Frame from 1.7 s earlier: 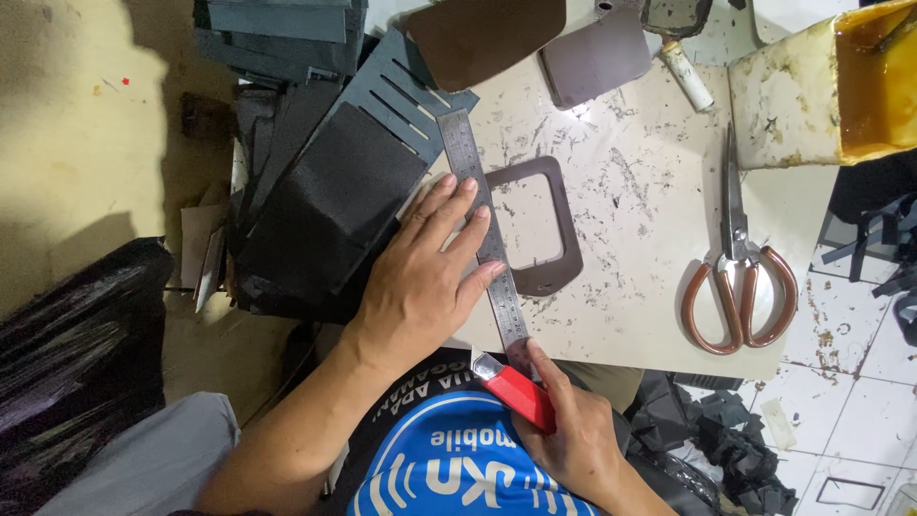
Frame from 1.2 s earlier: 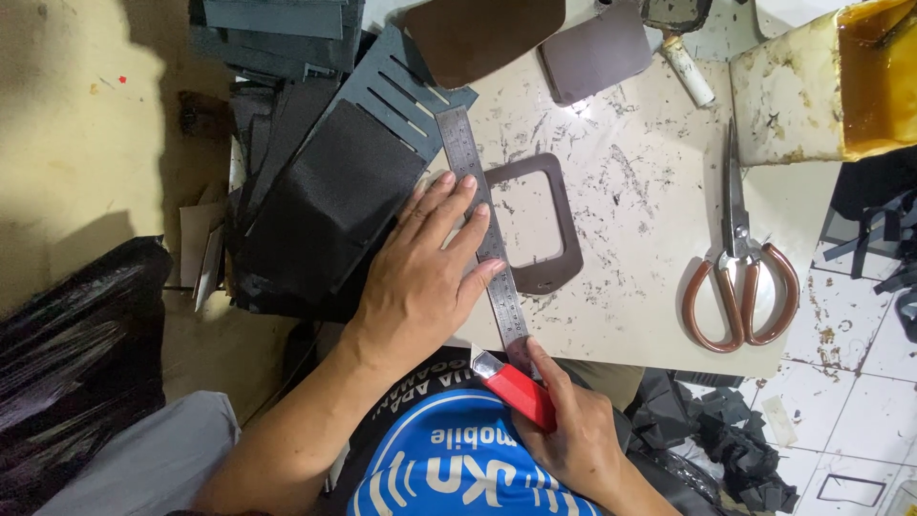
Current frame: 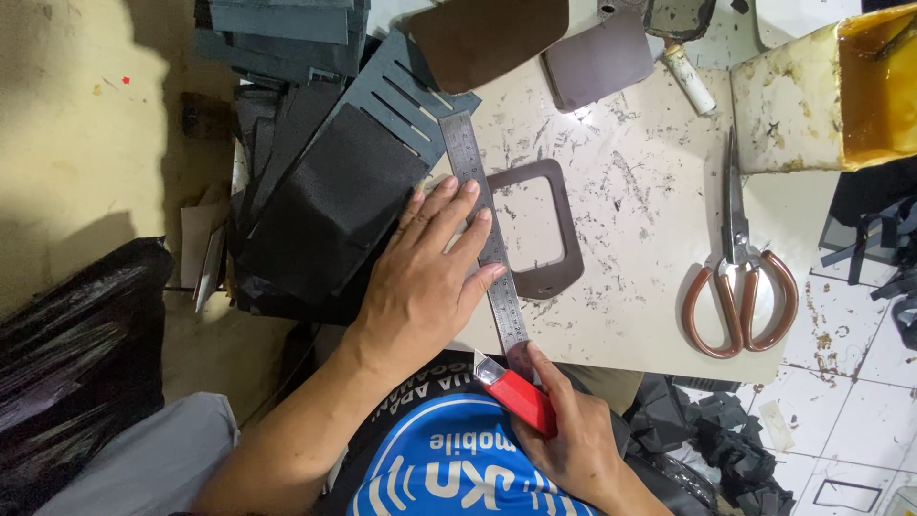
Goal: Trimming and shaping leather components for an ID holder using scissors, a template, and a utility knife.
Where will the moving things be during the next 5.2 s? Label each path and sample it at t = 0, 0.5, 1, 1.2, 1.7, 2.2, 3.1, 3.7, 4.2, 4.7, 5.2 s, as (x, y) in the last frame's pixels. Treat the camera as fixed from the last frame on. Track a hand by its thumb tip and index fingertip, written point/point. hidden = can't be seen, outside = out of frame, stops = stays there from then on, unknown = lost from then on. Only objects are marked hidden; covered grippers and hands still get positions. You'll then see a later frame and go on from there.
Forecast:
red utility knife: (523, 400) (523, 399) (525, 399) (540, 389) (532, 389) (571, 367) (526, 264) stops
right hand: (516, 413)/(538, 349) (518, 413)/(538, 348) (515, 414)/(537, 349) (522, 415)/(542, 350) (516, 404)/(537, 348) (550, 389)/(563, 334) (526, 320)/(536, 263) (523, 318)/(531, 260) (526, 316)/(533, 258) (524, 317)/(528, 256) (526, 324)/(531, 256)

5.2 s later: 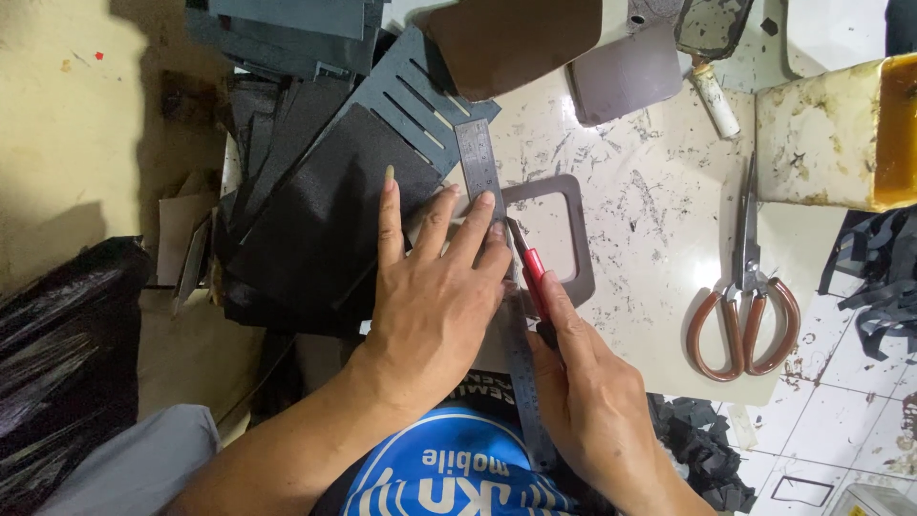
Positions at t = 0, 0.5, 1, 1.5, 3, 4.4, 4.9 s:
red utility knife: (537, 281) (539, 307) (544, 331) (548, 336) (538, 281) (576, 326) (539, 285)
right hand: (538, 347)/(549, 277) (541, 379)/(553, 302) (543, 400)/(557, 328) (545, 411)/(563, 338) (538, 346)/(549, 279) (569, 381)/(595, 316) (539, 342)/(552, 284)

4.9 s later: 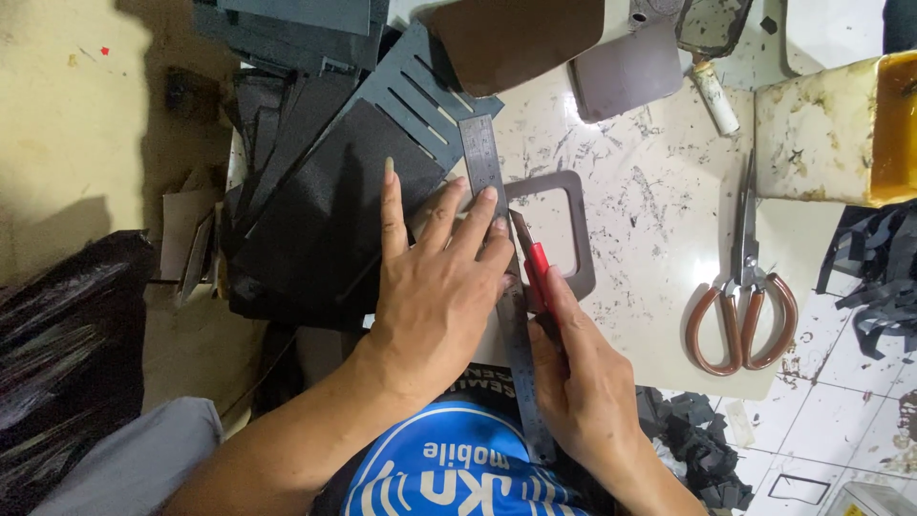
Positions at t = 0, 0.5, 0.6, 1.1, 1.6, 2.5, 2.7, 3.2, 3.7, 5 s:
red utility knife: (540, 275) (540, 273) (539, 273) (544, 311) (548, 332) (541, 283) (540, 282) (537, 279) (544, 316) (656, 306)
steel ruler: (514, 294) (514, 293) (513, 293) (512, 294) (511, 292) (515, 300) (516, 299) (514, 300) (510, 294) (659, 197)
left hand: (511, 278)/(504, 234) (508, 267)/(505, 233) (511, 273)/(505, 234) (511, 279)/(505, 232) (511, 278)/(504, 235) (513, 280)/(506, 233) (513, 280)/(507, 233) (513, 276)/(507, 237) (513, 280)/(506, 236) (513, 258)/(497, 177)
right hand: (539, 332)/(553, 273) (541, 334)/(550, 271) (538, 337)/(548, 268) (547, 382)/(561, 305) (550, 401)/(562, 328) (538, 340)/(553, 281) (537, 338)/(554, 281) (537, 340)/(551, 274) (543, 388)/(558, 311) (611, 320)/(684, 287)

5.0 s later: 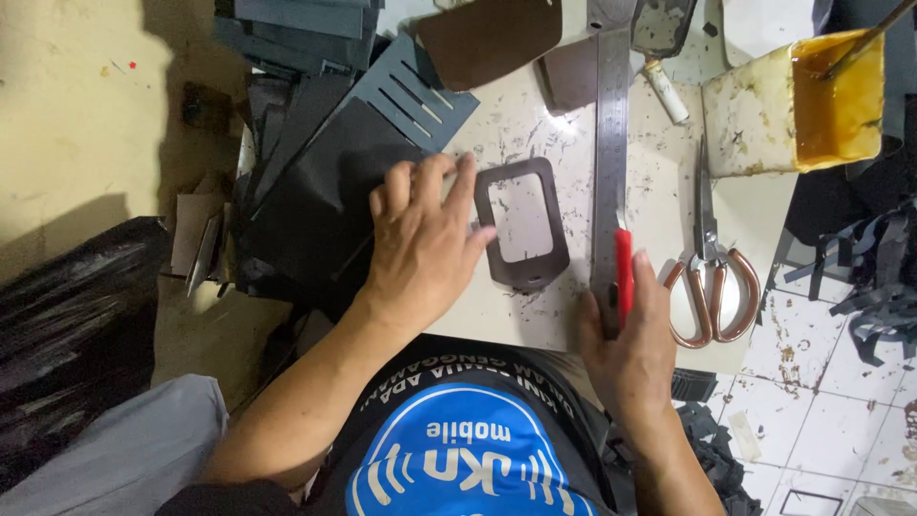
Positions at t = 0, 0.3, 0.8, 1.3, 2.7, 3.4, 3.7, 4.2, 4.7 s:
red utility knife: (623, 272) (601, 238) (609, 249) stops
steel ruler: (612, 169) (622, 148) stops
brown leather window frame: (555, 222) (557, 227) (556, 205) (581, 211) (628, 251) (631, 254) (637, 251) (646, 247) (648, 248)
brown-handled scissors: (708, 255) (708, 255) (706, 255) (707, 266) (563, 377) (557, 382) stops
left hand: (490, 234)/(470, 161) (493, 241)/(487, 176) (487, 207)/(487, 176) (497, 211)/(511, 164) (527, 274)/(555, 191) (531, 281)/(561, 194) stops
right hand: (586, 290)/(641, 248) (587, 273)/(620, 218) (684, 301)/(733, 248) (701, 309)/(728, 254) (582, 424)/(534, 381) (578, 419)/(530, 382) (574, 416)/(530, 380) (567, 413)/(526, 379) (585, 419)/(526, 380)

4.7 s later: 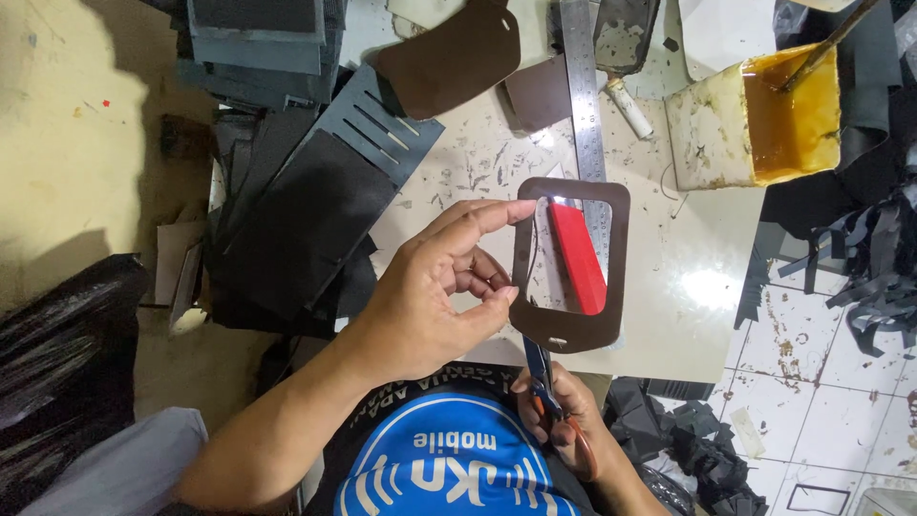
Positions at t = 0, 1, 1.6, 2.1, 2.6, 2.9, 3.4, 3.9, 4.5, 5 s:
brown leather window frame: (616, 264) (620, 254) (623, 253) (618, 250) (612, 237) (597, 220) (542, 187) (554, 195) (522, 212) (517, 214)
brown-handled scissors: (543, 391) (538, 386) (537, 385) (535, 385) (543, 380) (543, 375) (547, 373) (588, 307) (612, 268) (613, 257)
left hand: (512, 298)/(532, 211) (522, 295)/(529, 208) (521, 294)/(528, 209) (519, 293)/(526, 206) (522, 292)/(519, 204) (511, 281)/(506, 221) (518, 289)/(499, 242) (524, 296)/(519, 263) (489, 296)/(461, 229) (476, 306)/(433, 219)
right hand: (569, 429)/(515, 391) (544, 424)/(513, 389) (545, 426)/(510, 382) (535, 421)/(510, 378) (548, 412)/(516, 373) (554, 405)/(514, 375) (565, 405)/(516, 376) (612, 333)/(553, 300) (578, 287)/(569, 300) (585, 272)/(577, 281)

